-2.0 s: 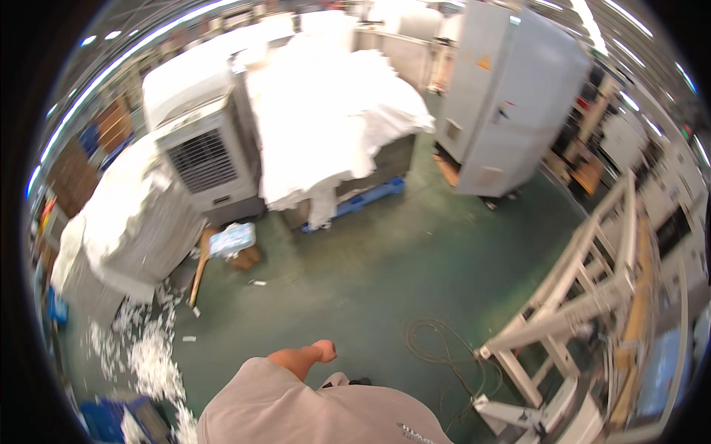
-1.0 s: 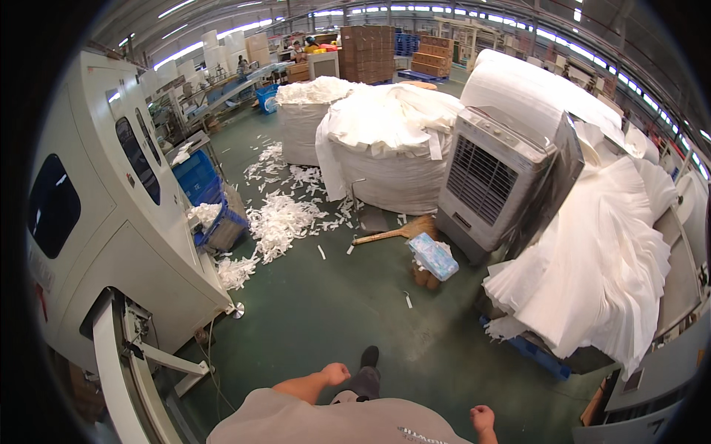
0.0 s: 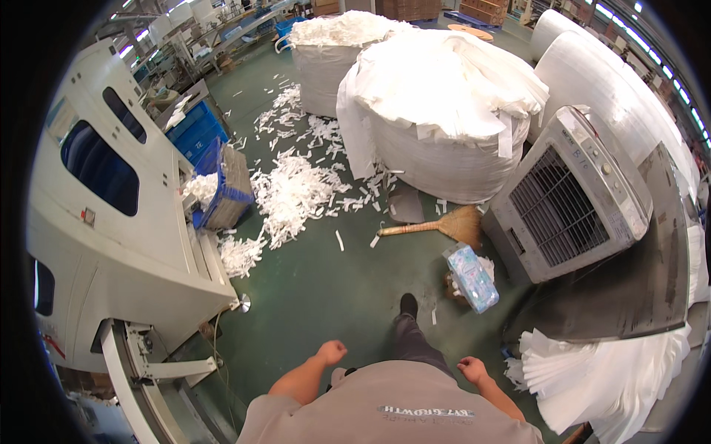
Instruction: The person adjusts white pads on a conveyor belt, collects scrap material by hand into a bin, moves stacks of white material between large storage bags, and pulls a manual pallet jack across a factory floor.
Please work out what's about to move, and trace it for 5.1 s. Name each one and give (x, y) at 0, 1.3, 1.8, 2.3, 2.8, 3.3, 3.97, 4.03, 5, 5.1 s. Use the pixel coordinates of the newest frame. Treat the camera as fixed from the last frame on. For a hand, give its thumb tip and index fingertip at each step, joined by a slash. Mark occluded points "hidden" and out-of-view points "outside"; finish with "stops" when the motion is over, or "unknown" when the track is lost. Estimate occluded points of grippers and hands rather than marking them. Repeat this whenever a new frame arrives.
left hand: (345, 352)/(342, 350) (365, 234)/(361, 232) (397, 235)/(392, 232) (398, 265)/(394, 262) (389, 258)/(385, 257) (377, 258)/(373, 258) (358, 256)/(355, 257) (356, 253)/(352, 253) (383, 180)/(381, 168) (395, 166)/(395, 146)
right hand: (457, 366)/(460, 364) (441, 353)/(441, 358) (422, 356)/(422, 360) (445, 375)/(444, 378) (455, 366)/(453, 367) (455, 357)/(454, 359) (464, 334)/(464, 338) (465, 327)/(465, 330) (464, 227)/(465, 230) (467, 202)/(468, 203)

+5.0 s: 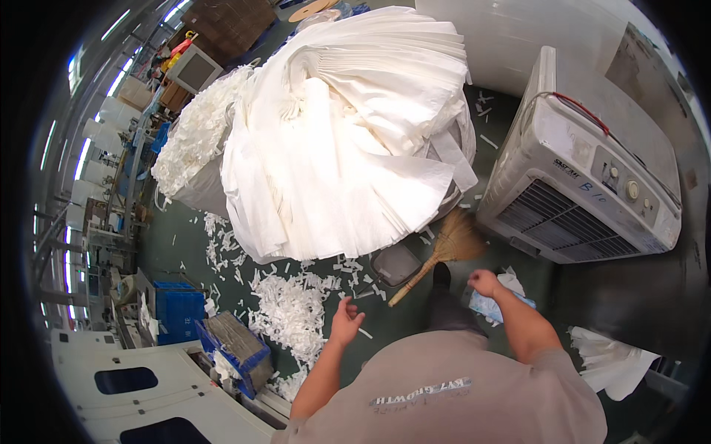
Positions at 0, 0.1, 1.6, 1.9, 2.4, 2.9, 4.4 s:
stack of long white fabric sheets: (339, 139) (339, 139) (339, 139) (339, 139) (339, 139) (324, 140) (296, 134)
left hand: (364, 318)/(351, 301) (364, 300)/(346, 275) (407, 221)/(405, 216) (381, 250)/(379, 239) (315, 264)/(317, 263) (318, 216)/(321, 208) (288, 255)/(291, 254)
right hand: (470, 289)/(472, 285) (458, 263)/(460, 258) (435, 226)/(437, 225) (434, 231)/(437, 221) (408, 242)/(401, 211) (396, 245)/(396, 237) (249, 214)/(246, 200)

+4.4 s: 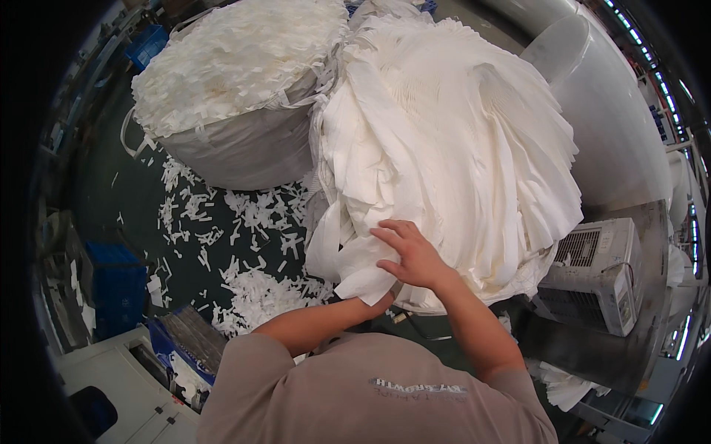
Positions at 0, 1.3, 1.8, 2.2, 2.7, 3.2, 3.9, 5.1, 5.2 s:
stack of long white fabric sheets: (444, 161) (473, 102) stops
loose white fabric strip: (364, 270) (342, 241) (320, 254) (335, 235) (321, 249) (321, 220) (304, 225) hidden hidden
left hand: (383, 302)/(383, 299) (370, 300)/(368, 299) (368, 301)/(369, 297) (357, 289)/(361, 280) (362, 290)/(360, 288) (362, 291)/(361, 290) (363, 299)/(365, 293) (174, 251)/(174, 246) (166, 255)/(165, 252)
right hand: (387, 262)/(381, 237) (391, 211)/(389, 207) (329, 241)/(307, 225) (386, 210)/(374, 208) (364, 231)/(358, 218) (389, 199)/(381, 195) (352, 238)/(348, 231) (177, 187)/(178, 184) (162, 192)/(163, 190)

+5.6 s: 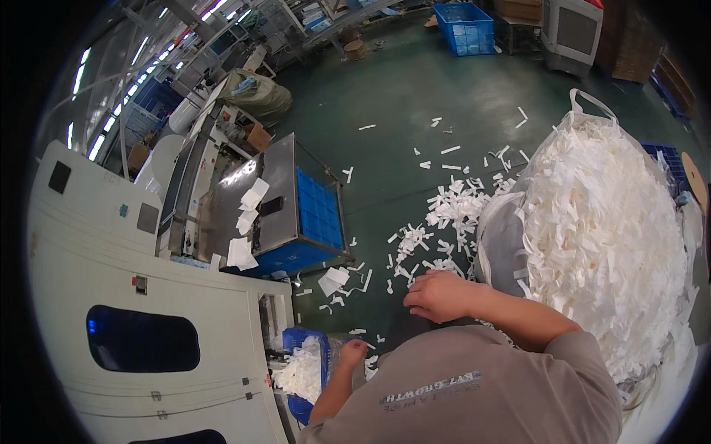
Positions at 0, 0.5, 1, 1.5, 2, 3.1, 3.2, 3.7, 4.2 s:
left hand: (373, 342)/(372, 342) (363, 255)/(364, 258) (432, 131)/(432, 133) (443, 111)/(443, 114) (498, 89)/(496, 89) (591, 92)/(590, 93) (602, 95)/(601, 96) (660, 126)/(659, 127) (650, 110)/(646, 108)
right hand: (425, 307)/(424, 301) (470, 168)/(469, 163) (498, 113)/(499, 112) (532, 64)/(532, 65) (584, 68)/(585, 71) (655, 117)/(656, 120) (659, 127)/(660, 131) (679, 174)/(679, 178) (683, 232)/(679, 231)

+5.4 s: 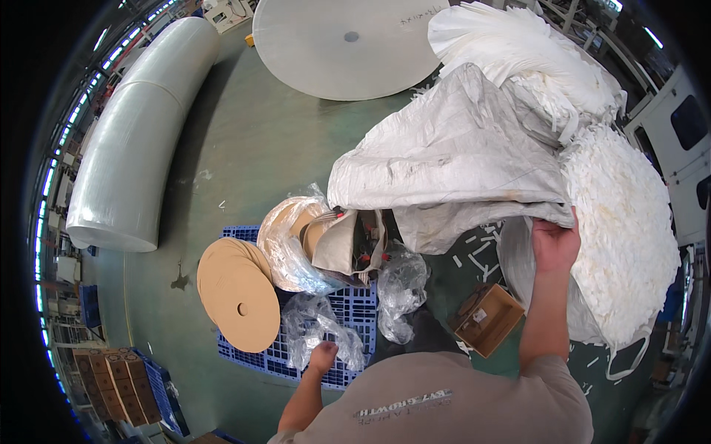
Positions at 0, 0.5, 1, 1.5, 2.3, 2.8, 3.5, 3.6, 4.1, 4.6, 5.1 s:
stack of long white fabric sheets: (517, 50) (517, 50) (517, 50) (517, 50) (517, 50) (517, 50) (517, 50) (517, 50) (517, 50) (517, 50) (529, 79)
empty white woven sack: (455, 161) (537, 320) (542, 352) (503, 306) (530, 253) (530, 253) hidden hidden hidden hidden hidden
left hand: (337, 349)/(335, 350) (384, 315)/(365, 278) (416, 351)/(424, 338) (387, 264)/(383, 258) (392, 160)/(388, 160) (466, 110)/(465, 109) (519, 113)/(526, 108) (520, 113)/(524, 108) (522, 111)/(519, 109) (532, 125)/(534, 126) (533, 109)/(535, 106)

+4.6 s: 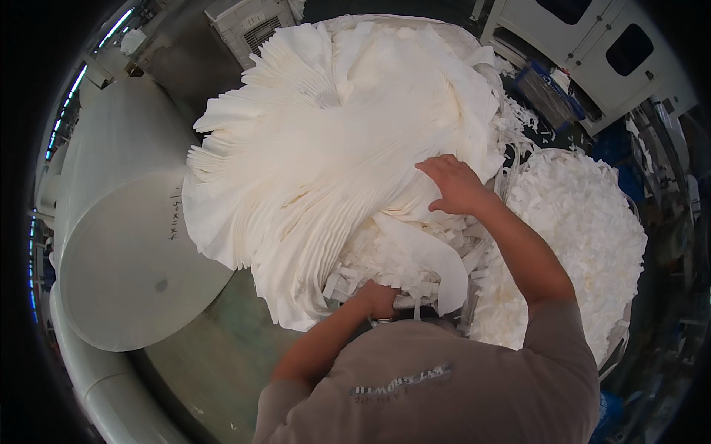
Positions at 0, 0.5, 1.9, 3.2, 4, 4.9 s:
stack of long white fabric sheets: (339, 155) (345, 160) (347, 154) (317, 147) (335, 133) (333, 127)
left hand: (396, 317)/(399, 291) (386, 321)/(384, 306) (383, 321)/(377, 320) (282, 300)/(280, 280) (259, 239)/(265, 223) (221, 237)/(226, 228)
right hand: (435, 206)/(422, 171) (461, 204)/(449, 195) (405, 266)/(407, 260) (354, 246)/(350, 237) (349, 152)/(352, 138) (296, 246)/(300, 237)

